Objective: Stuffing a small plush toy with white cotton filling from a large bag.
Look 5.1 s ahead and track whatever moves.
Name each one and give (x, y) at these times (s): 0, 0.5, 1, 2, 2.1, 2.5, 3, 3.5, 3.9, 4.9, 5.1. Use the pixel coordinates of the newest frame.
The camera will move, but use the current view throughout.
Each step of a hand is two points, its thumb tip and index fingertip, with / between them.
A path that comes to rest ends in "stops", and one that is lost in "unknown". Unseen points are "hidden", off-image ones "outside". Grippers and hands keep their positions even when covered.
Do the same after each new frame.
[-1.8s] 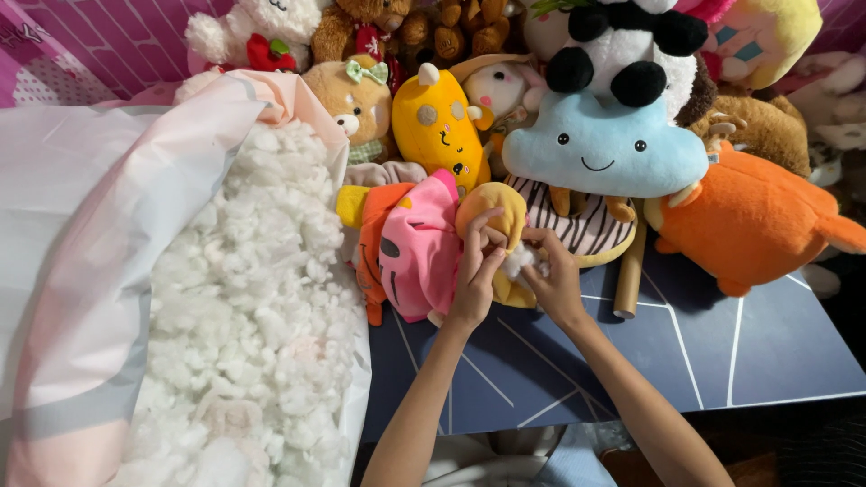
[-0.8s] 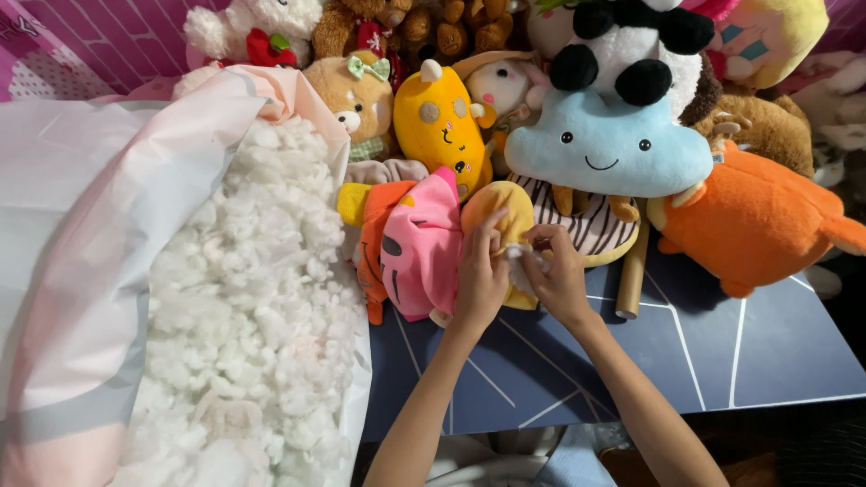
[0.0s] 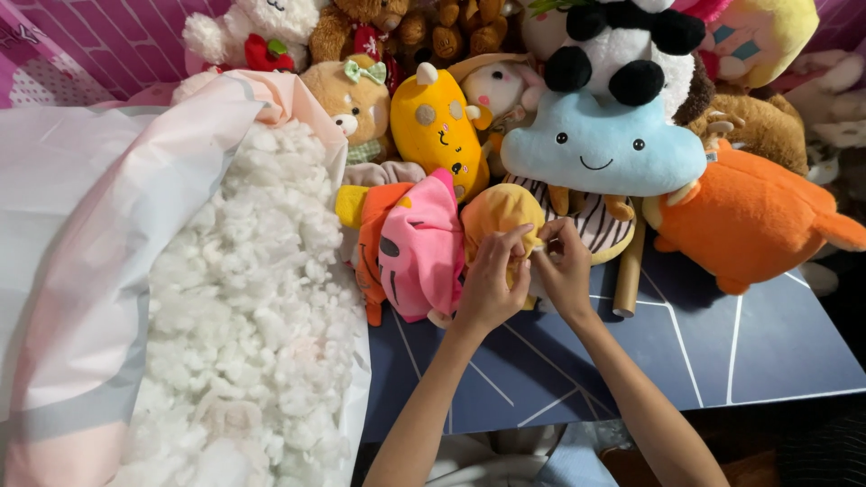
small clump of white stuffing: (508, 257) (503, 254) (531, 262) (520, 255) (528, 255) (527, 254) (534, 256) (508, 239) (539, 254) (521, 248) (523, 251)
left hand: (524, 260)/(532, 224) (477, 238)/(461, 201) (512, 254)/(507, 211) (503, 251)/(505, 212) (508, 257)/(516, 217) (512, 252)/(513, 213) (520, 259)/(517, 218) (492, 240)/(481, 206) (523, 265)/(518, 218) (505, 252)/(497, 207) (509, 260)/(501, 208)
right hand: (532, 238)/(542, 238) (516, 264)/(505, 215) (518, 248)/(531, 240) (513, 253)/(525, 239) (521, 246)/(535, 242) (527, 241)/(538, 241) (534, 240)/(539, 246) (510, 251)/(512, 221) (540, 242)/(543, 242) (526, 241)/(528, 235) (519, 245)/(531, 239)

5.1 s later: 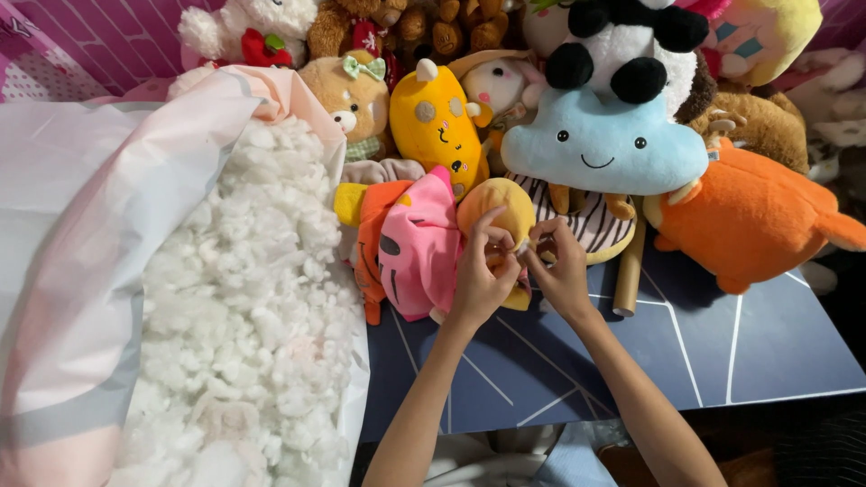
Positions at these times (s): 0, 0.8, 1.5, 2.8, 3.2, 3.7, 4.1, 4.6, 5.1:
small clump of white stuffing: (524, 249) (540, 269) (556, 287) (502, 229) (528, 246) (514, 245) (540, 240) (520, 236) (503, 235)
left hand: (510, 258)/(502, 206) (514, 270)/(519, 211) (493, 243)/(494, 242) (488, 235)/(499, 223) (503, 239)/(517, 229) (492, 237)/(506, 226) (513, 249)/(502, 225) (498, 242)/(496, 217) (489, 238)/(473, 209)
right hand: (520, 243)/(532, 236) (535, 244)/(541, 250) (554, 271)/(552, 250) (501, 231)/(502, 231) (515, 232)/(514, 224) (511, 238)/(512, 228) (524, 232)/(530, 214) (531, 230)/(544, 227) (506, 242)/(503, 237)

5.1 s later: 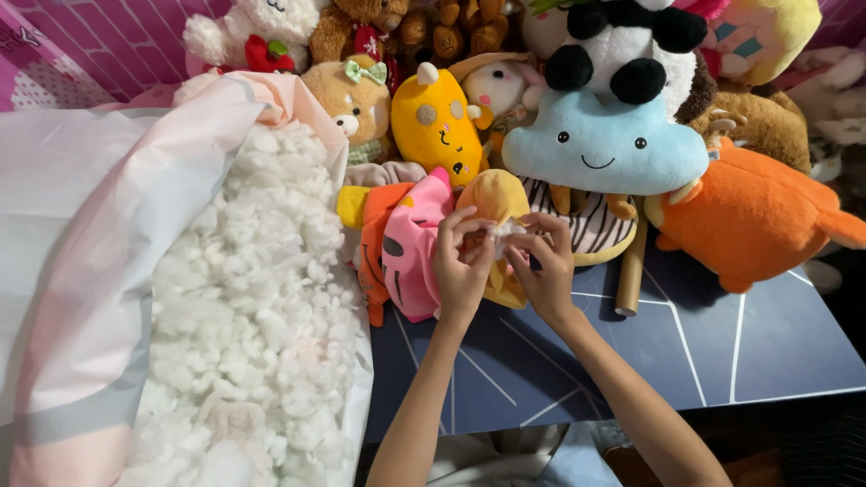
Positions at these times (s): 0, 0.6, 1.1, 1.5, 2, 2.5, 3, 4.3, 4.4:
small clump of white stuffing: (506, 234) (544, 246) (514, 234) (509, 243) hidden hidden hidden hidden hidden
left hand: (491, 237)/(476, 208) (523, 261)/(515, 214) (498, 234)/(492, 221) (496, 240)/(496, 219) (522, 262)/(526, 231) (512, 247)/(511, 226) (532, 266)/(535, 248) (501, 240)/(500, 237) (501, 240)/(501, 237)
right hand: (509, 241)/(505, 236) (533, 235)/(544, 234) (524, 238)/(527, 213) (513, 236)/(515, 229) (523, 229)/(539, 204) (530, 232)/(533, 202) (528, 230)/(545, 222) (523, 232)/(515, 217) (522, 232)/(516, 217)

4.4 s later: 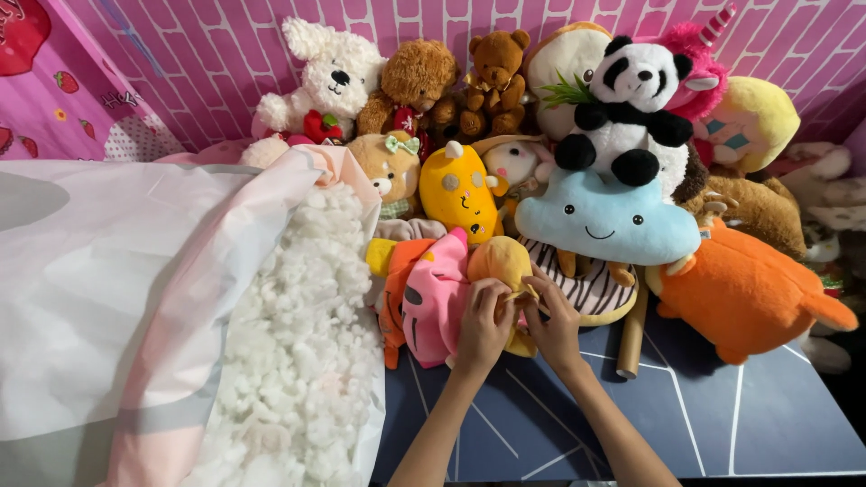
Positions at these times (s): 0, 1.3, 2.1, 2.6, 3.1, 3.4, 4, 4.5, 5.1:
small yellow plush toy shell: (503, 284) (506, 288) (502, 287) (500, 282) (506, 287) (502, 292) (489, 305) stops
large handful of white stuffing: hidden hidden hidden hidden hidden hidden hidden (337, 276) (408, 285)
left hand: (508, 298)/(508, 295) (506, 289)/(503, 290) (502, 288)/(497, 287) (497, 283)/(491, 283) (497, 288)/(494, 279) (489, 293)/(487, 278) (377, 426)/(347, 396) (347, 427)/(307, 397) (423, 399)/(389, 376)
right hand: (527, 292)/(522, 279) (549, 288)/(542, 266) (522, 285)/(514, 266) (520, 280)/(514, 269) (545, 278)/(528, 260) (550, 278)/(531, 260) (385, 345)/(375, 309) (355, 284)/(334, 278) (417, 284)/(416, 274)

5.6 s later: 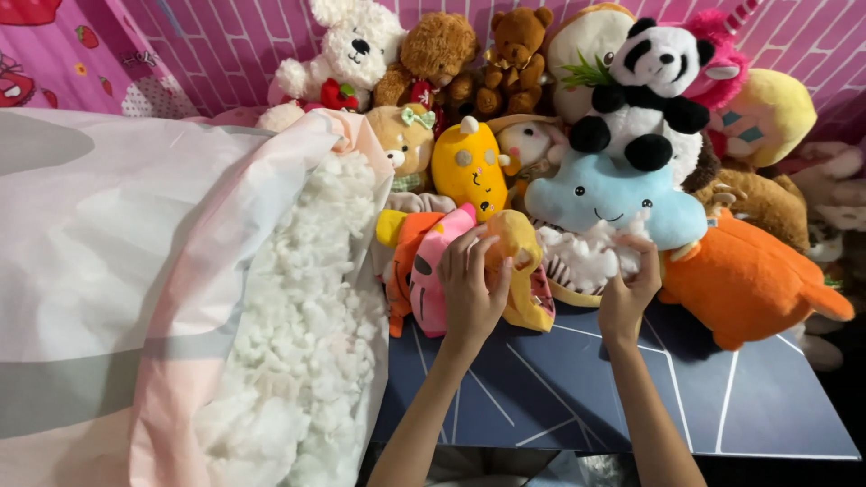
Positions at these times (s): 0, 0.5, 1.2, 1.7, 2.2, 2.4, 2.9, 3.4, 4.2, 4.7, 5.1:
small yellow plush toy shell: (520, 268) (517, 261) (519, 265) (519, 265) (518, 257) (519, 258) (516, 263) (511, 256) stops
large handful of white stuffing: (591, 253) (569, 255) (577, 263) (574, 268) (573, 265) (567, 263) (566, 266) (534, 285) (530, 270) (521, 282) (525, 282)
left hand: (507, 258)/(497, 237) (509, 261)/(504, 255) (495, 306)/(492, 288) (524, 291)/(512, 282) (557, 274)/(554, 269) (541, 272)/(550, 258) (519, 263)/(510, 260) (514, 267)/(505, 256) (505, 270)/(513, 267) (509, 270)/(514, 262) (513, 273)/(518, 272)
right hand: (611, 247)/(619, 240) (575, 260)/(571, 245) (600, 262)/(587, 240) (588, 264)/(612, 252) (572, 270)/(590, 236) (548, 270)/(582, 235) (579, 255)/(581, 246) (529, 274)/(529, 265) (528, 264)/(536, 237) (538, 274)/(521, 241) (542, 271)/(524, 258)

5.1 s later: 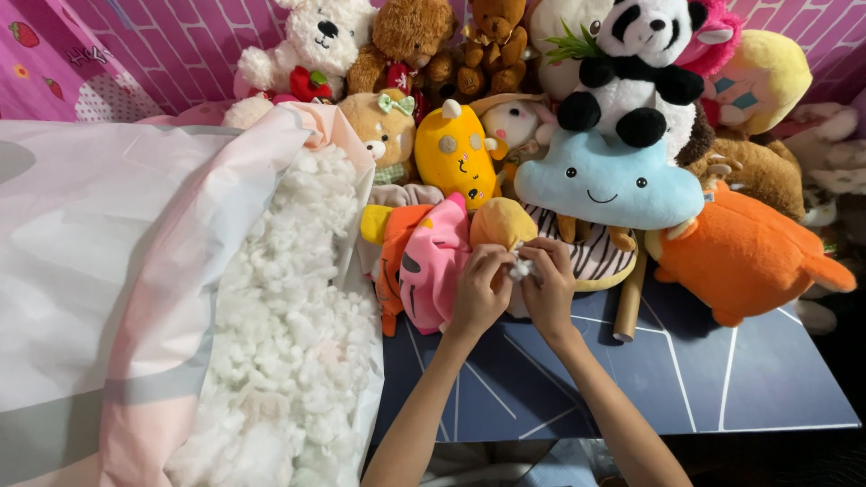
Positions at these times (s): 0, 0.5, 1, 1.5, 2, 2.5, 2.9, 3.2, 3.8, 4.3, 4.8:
left hand: (508, 266)/(513, 265) (506, 263)/(509, 258) (507, 259)/(513, 247) (508, 261)/(508, 246) (509, 259)/(503, 243) (507, 256)/(501, 236) (501, 259)/(509, 248) (501, 256)/(505, 258) (494, 258)/(498, 255) stops
right hand: (538, 261)/(519, 250) (516, 263)/(512, 249) (523, 250)/(523, 246) (515, 250)/(511, 246) (520, 244)/(532, 234) (528, 282)/(572, 237) (525, 271)/(532, 255) (520, 256)/(525, 237) (518, 260)/(520, 260) (508, 263)/(517, 249) (507, 252)/(509, 255)

